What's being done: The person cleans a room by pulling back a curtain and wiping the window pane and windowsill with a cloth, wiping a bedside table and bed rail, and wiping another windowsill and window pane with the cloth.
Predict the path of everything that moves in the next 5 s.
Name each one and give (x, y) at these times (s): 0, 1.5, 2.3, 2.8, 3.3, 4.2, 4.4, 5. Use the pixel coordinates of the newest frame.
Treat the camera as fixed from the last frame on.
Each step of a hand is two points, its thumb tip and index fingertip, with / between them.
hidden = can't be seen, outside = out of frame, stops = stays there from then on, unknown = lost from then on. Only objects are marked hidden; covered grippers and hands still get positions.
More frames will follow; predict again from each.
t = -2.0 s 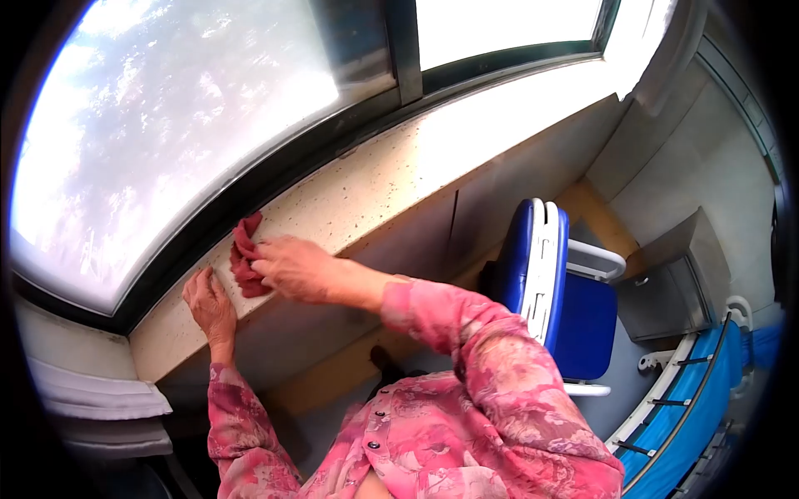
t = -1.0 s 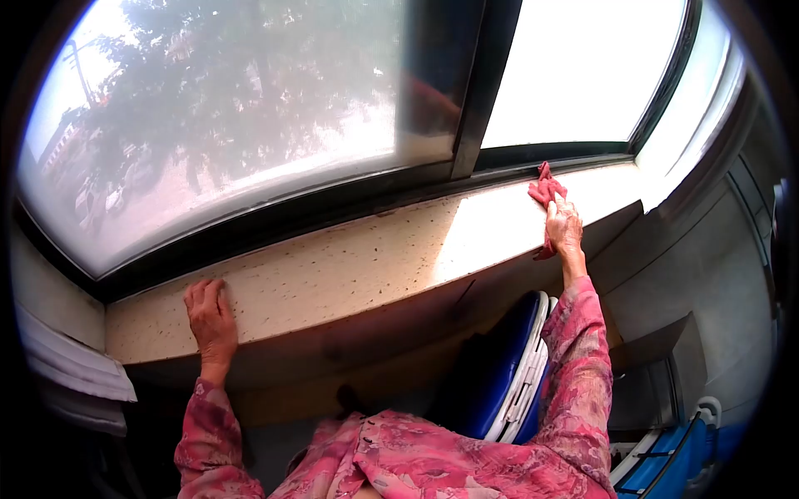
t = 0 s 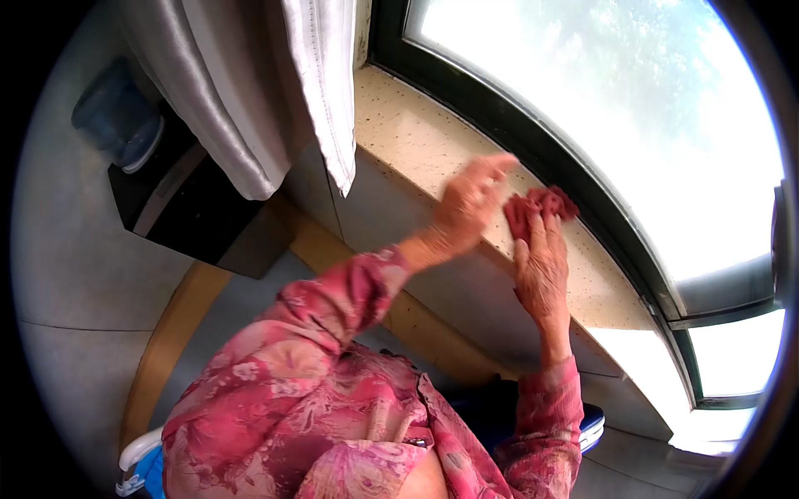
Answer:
red cleaning cloth: (537, 207) hidden (630, 359) (539, 261) (327, 101) (563, 286) (615, 350) (640, 348)
white and grey curtain: (256, 87) hidden (171, 15) (172, 33) (174, 53) (220, 68) (225, 61) (268, 97)

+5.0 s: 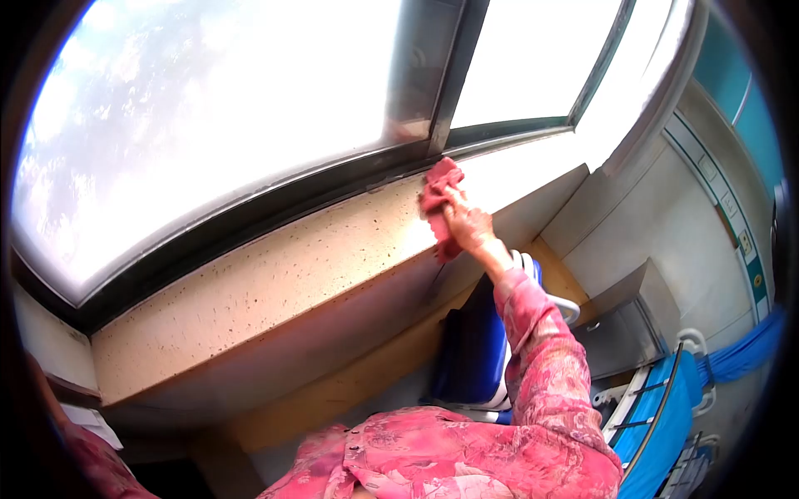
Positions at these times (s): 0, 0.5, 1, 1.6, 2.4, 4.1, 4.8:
red cleaning cloth: (438, 200) (221, 299) (181, 330) (191, 336) (210, 321) hidden hidden
right hand: (444, 204)/(443, 186) (245, 327)/(231, 300) (211, 360)/(183, 332) (208, 326)/(180, 304) (201, 279)/(197, 288) (223, 320)/(217, 316) (227, 321)/(221, 318)

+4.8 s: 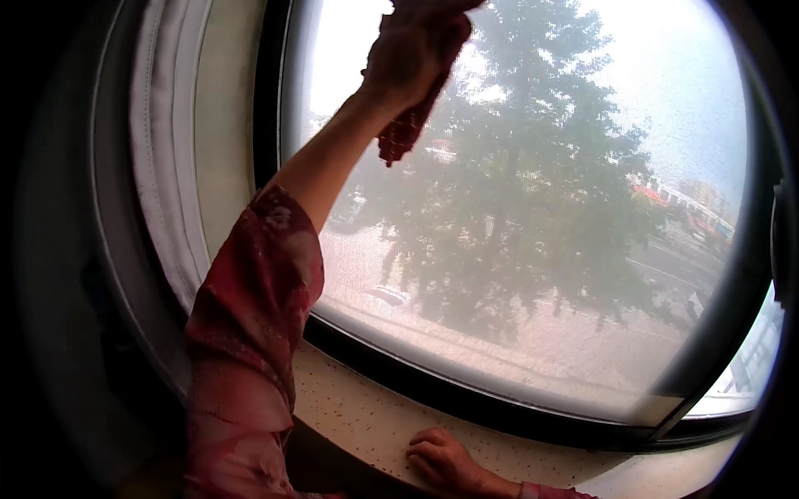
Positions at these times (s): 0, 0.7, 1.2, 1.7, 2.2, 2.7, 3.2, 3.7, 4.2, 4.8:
red cleaning cloth: (424, 87) (700, 290) (676, 338) (651, 377) (624, 410) (604, 386) (578, 356) (526, 367) (458, 360) (506, 358)
left hand: (460, 42)/(456, 9) (696, 294)/(724, 272) unknown

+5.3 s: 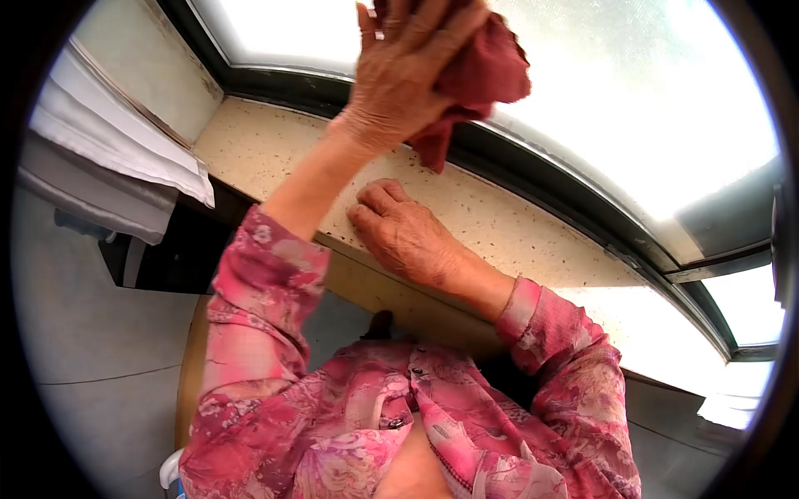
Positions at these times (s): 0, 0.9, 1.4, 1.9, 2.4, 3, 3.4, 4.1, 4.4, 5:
red cleaning cloth: (477, 72) (509, 83) (438, 66) (507, 70) (527, 103) (506, 99) (357, 61) (318, 56) (388, 46) (352, 68)
left hand: (454, 77)/outside (502, 85)/outside (483, 71)/outside (521, 85)/outside (516, 118)/(522, 21) (471, 92)/(473, 7) (381, 53)/(323, 7) (308, 20)/(315, 28) (375, 15)/outside (352, 43)/(362, 30)
right hand: (368, 231)/(365, 216) (370, 230)/(359, 209) (367, 229)/(361, 215) (361, 231)/(358, 214) (363, 230)/(358, 213) (366, 225)/(363, 212) (363, 224)/(361, 213) (364, 227)/(356, 211) (366, 231)/(351, 211) (362, 227)/(347, 208)

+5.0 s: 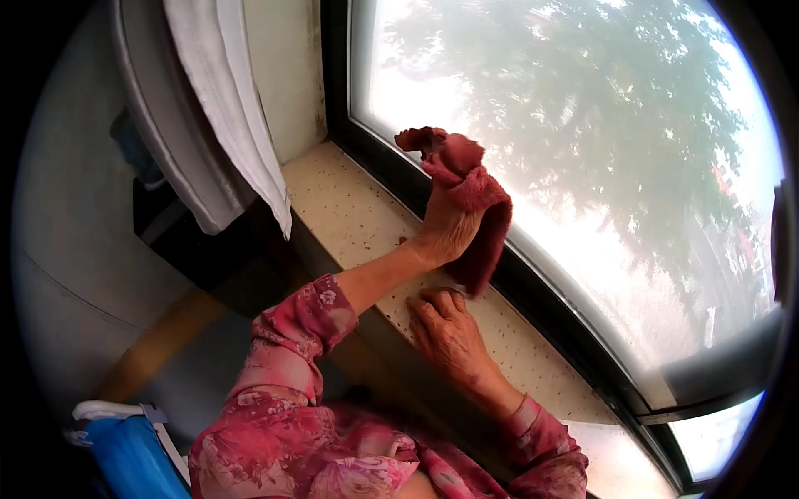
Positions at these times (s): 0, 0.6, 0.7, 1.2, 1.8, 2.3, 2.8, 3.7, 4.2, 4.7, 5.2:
red cleaning cloth: (468, 190) (459, 165) (407, 138) (390, 140) (419, 159) (425, 180) (409, 159) (385, 154) (375, 157) (456, 168) (450, 162)
left hand: (479, 171)/(488, 160) (449, 136)/(449, 125) (404, 101)/(409, 107) (403, 122)/(393, 109) (423, 161)/(416, 141) (427, 174)/(421, 148) (414, 156)/(405, 133) (389, 139)/(383, 125) (380, 121)/(374, 110) (452, 168)/(453, 136) (449, 168)/(449, 132)

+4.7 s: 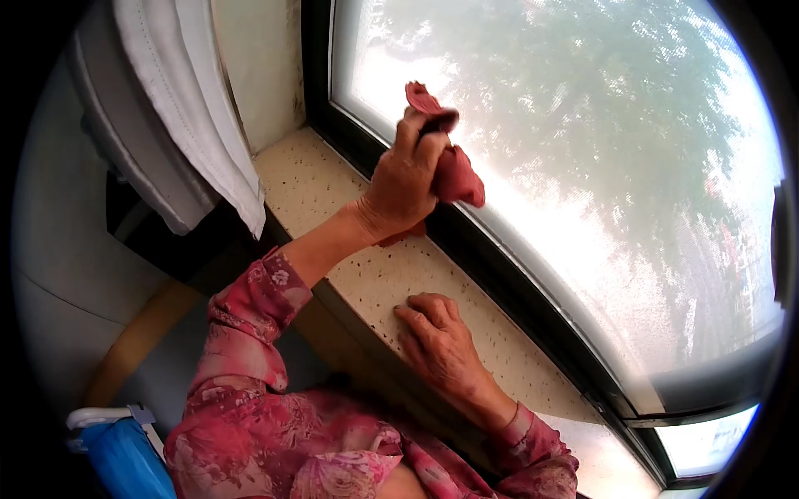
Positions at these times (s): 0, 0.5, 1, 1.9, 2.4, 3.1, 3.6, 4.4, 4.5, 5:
red cleaning cloth: (449, 165) (443, 158) (434, 144) (428, 100) (382, 52) (632, 361) (655, 364) (685, 368) (664, 389) (756, 349)
left hand: (444, 163)/(447, 129) (441, 164)/(443, 124) (427, 152)/(437, 119) (450, 126)/(446, 73) (404, 42)/(394, 17) (649, 356)/(667, 366) unknown

